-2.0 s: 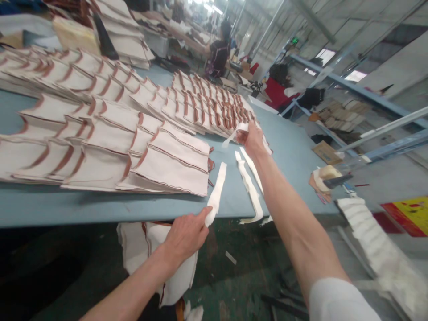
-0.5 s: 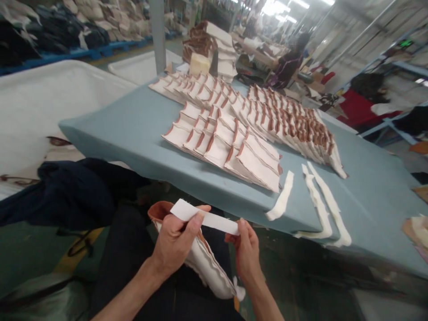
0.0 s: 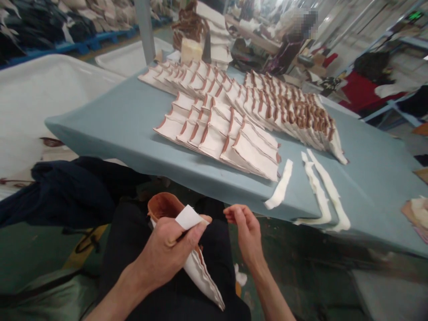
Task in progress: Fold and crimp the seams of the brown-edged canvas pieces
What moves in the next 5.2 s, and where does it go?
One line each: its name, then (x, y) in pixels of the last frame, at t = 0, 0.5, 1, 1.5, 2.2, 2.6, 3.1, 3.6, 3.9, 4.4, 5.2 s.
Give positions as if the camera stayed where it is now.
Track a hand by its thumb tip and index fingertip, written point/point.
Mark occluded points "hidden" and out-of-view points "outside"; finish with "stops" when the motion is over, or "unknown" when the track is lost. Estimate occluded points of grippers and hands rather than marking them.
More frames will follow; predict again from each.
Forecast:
brown-edged canvas pouch: (190, 257) (189, 267) (166, 257) (170, 253) (182, 247) (183, 248) (181, 248) (177, 248) (175, 246) (171, 238) (172, 252)
white tape strip: (189, 218) (180, 229) (184, 223) (193, 219) (192, 234) (196, 231) (196, 227) (193, 227) (192, 229) (188, 243) (190, 254)
left hand: (201, 223)/(212, 227) (198, 233)/(189, 259) (156, 222)/(157, 250) (166, 245)/(170, 257) (180, 224)/(192, 238) (183, 222)/(187, 245) (183, 222)/(180, 248) (180, 222)/(176, 249) (179, 227)/(183, 245) (179, 231)/(187, 242) (178, 233)/(184, 251)
right hand: (233, 208)/(226, 214) (183, 226)/(182, 232) (186, 216)/(188, 226) (193, 215)/(196, 224) (193, 229)/(197, 243) (195, 227)/(198, 237) (192, 223)/(196, 233) (186, 223)/(192, 230) (183, 224)/(190, 229) (179, 228)/(190, 232) (186, 226)/(186, 223)

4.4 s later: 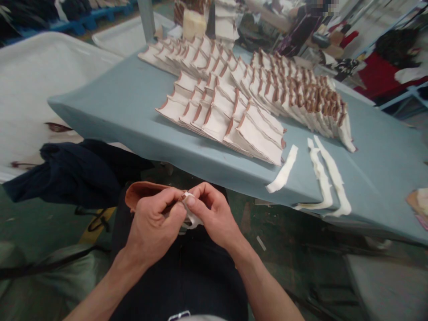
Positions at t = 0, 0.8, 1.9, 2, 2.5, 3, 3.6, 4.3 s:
brown-edged canvas pouch: (175, 207) (176, 219) (180, 205) (179, 202) (174, 202) (167, 212) (190, 248) (185, 248)
white tape strip: (191, 212) (193, 222) (184, 200) (184, 197) (183, 202) (195, 220) (185, 258) (178, 254)
left hand: (182, 201)/(190, 212) (182, 203)/(187, 219) (175, 179)/(171, 188) (174, 179)/(171, 186) (174, 183)/(172, 189) (168, 187)/(167, 197) (187, 213)/(186, 227) (176, 216)/(172, 227)
right hand: (182, 197)/(193, 204) (189, 197)/(189, 196) (198, 222)/(200, 216) (192, 221)/(197, 211) (186, 212)/(189, 224) (216, 226)/(222, 245) (165, 265)/(171, 187) (165, 235)/(201, 219)

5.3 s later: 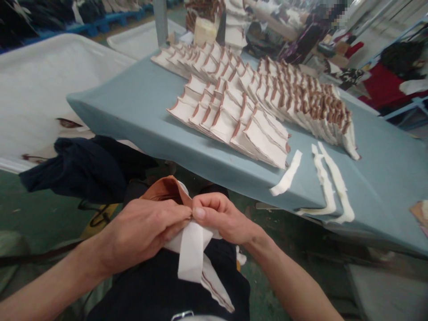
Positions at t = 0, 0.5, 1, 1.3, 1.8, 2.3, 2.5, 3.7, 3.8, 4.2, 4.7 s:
brown-edged canvas pouch: (191, 239) (184, 248) (182, 249) (183, 247) (193, 236) (201, 244) (206, 245) (204, 216) (209, 216) (210, 241) (238, 232)
white tape strip: (192, 251) (190, 262) (193, 264) (186, 262) (194, 255) (187, 254) (191, 256) (230, 304) (221, 291) (211, 270) (261, 249)
left hand: (183, 216)/(184, 224) (180, 220)/(177, 232) (183, 228)/(167, 248) (165, 240)/(157, 242) (189, 212)/(167, 236) (200, 220)/(169, 231) (197, 223)/(172, 234) (251, 246)/(234, 266) (239, 231)/(224, 251) (219, 222)/(196, 220) (204, 173)/(206, 209)
right hand: (186, 214)/(203, 224) (188, 229)/(196, 239) (177, 233)/(193, 235) (178, 232)/(188, 237) (186, 230)/(199, 229) (195, 221)/(194, 227) (199, 222)/(201, 229) (227, 223)/(212, 230) (228, 214)/(208, 222) (199, 221)/(222, 228) (273, 183)/(274, 201)

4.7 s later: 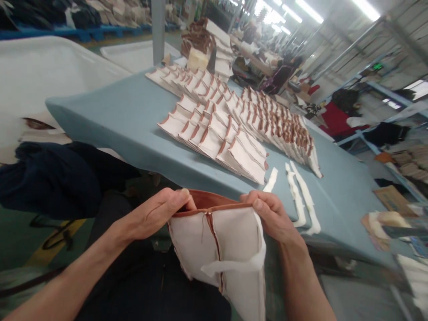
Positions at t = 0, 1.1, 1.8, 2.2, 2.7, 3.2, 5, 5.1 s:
brown-edged canvas pouch: (221, 248) (203, 229) (204, 229) (193, 217) (192, 227) (191, 232) hidden hidden
white tape strip: (241, 265) (167, 217) (162, 224) (160, 228) (165, 231) (170, 235) hidden hidden
left hand: (192, 191)/(191, 225) (240, 255)/(208, 259) (197, 219)/(186, 233) (224, 238)/(203, 254) (212, 259)/(183, 244) (193, 190)/(180, 214) unknown
right hand: (252, 201)/(254, 217) (223, 246)/(224, 257) (229, 211)/(235, 226) (216, 239)/(203, 232) (200, 238)/(201, 246) (227, 212)/(229, 221) (208, 196)/(203, 205) (206, 195)/(202, 204)

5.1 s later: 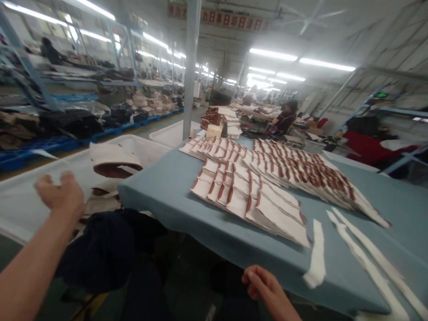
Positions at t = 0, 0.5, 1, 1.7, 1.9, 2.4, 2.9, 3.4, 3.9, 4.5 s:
brown-edged canvas pouch: (202, 185) (203, 183) (172, 193) (219, 292) (223, 305) (210, 304) (209, 320) outside outside outside
right hand: (248, 267)/(243, 278) (228, 207)/(225, 213) (227, 202)/(221, 214) (258, 310)/(244, 306) (252, 302)/(243, 305) (224, 319)/outside outside/(221, 318) outside outside outside

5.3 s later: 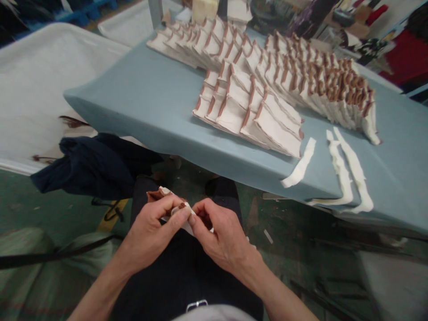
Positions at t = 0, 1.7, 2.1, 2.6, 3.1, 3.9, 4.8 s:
brown-edged canvas pouch: (183, 217) (225, 208) (232, 201) (248, 191) (253, 193) (249, 192) (249, 193)
white tape strip: (302, 165) (302, 165) (302, 165) (308, 157) (315, 154) (315, 155) (311, 157)
left hand: (188, 208)/(185, 223) (235, 199)/(228, 207) (257, 194)/(249, 204) (284, 182)/(277, 181) (296, 175)/(293, 169) (289, 175)/(289, 172) (289, 174)/(295, 167)
right hand: (189, 217)/(191, 221) (283, 190)/(278, 195) (289, 181)/(296, 170) (305, 173)/(295, 171) (319, 168)/(311, 178) (323, 169)/(314, 180) (322, 162)/(316, 170)

